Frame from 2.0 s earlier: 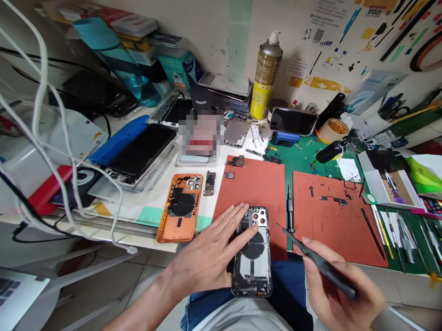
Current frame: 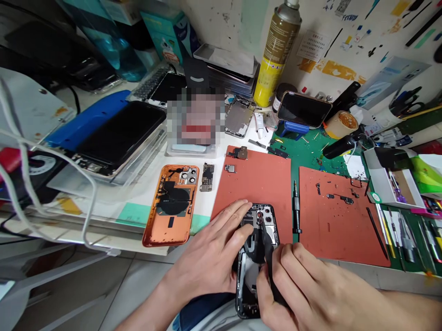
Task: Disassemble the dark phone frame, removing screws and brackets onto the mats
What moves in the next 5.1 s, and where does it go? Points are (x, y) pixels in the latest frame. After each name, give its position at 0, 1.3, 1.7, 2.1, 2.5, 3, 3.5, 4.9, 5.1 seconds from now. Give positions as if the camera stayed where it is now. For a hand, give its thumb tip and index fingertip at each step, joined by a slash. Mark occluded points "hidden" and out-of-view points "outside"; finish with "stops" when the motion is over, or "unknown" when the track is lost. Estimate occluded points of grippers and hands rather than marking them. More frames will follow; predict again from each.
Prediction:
dark gray precision screwdriver: (269, 257) (266, 251) (269, 254) (269, 253) (270, 254) (273, 256) (279, 250) (277, 257) (277, 258)
left hand: (243, 255)/(253, 232) (244, 257)/(252, 231) (245, 258)/(253, 231) (246, 259)/(253, 231) (245, 259)/(253, 231) (245, 258)/(261, 233) (242, 261)/(266, 237) (234, 255)/(259, 230) (234, 257)/(259, 231)
right hand: (277, 288)/(260, 277) (276, 276)/(269, 273) (282, 277)/(269, 273) (288, 278)/(267, 270) (290, 277)/(267, 263) (290, 272)/(269, 266) (305, 275)/(284, 273) (293, 273)/(276, 272) (293, 275)/(278, 278)

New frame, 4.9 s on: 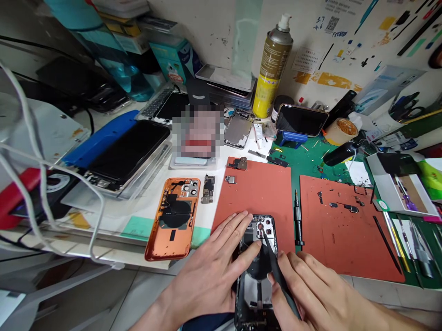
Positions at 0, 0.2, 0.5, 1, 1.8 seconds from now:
dark phone frame: (257, 271) (257, 272) (255, 259) (259, 254) (288, 267)
dark gray precision screwdriver: (278, 273) (278, 273) (323, 265) (336, 234) (357, 237)
left hand: (236, 269)/(260, 242) (236, 271)/(261, 244) (234, 263)/(260, 238) (216, 263)/(264, 248) (320, 218)/(313, 229)
right hand: (294, 291)/(277, 289) (295, 292)/(280, 295) (318, 267)/(320, 275) (350, 233)/(348, 233) (376, 238)/(362, 237)

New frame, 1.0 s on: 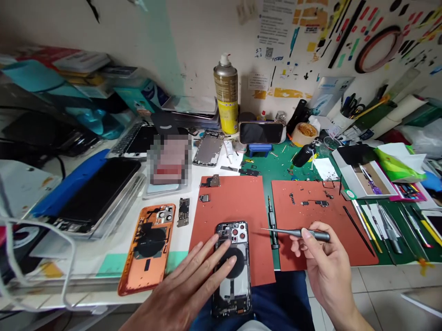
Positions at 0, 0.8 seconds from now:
dark phone frame: (232, 268) (250, 275)
dark gray precision screwdriver: (298, 234) (317, 233)
left hand: (191, 286)/(234, 261) (281, 222)/(278, 233)
right hand: (307, 231)/(309, 231) (330, 230)/(326, 231)

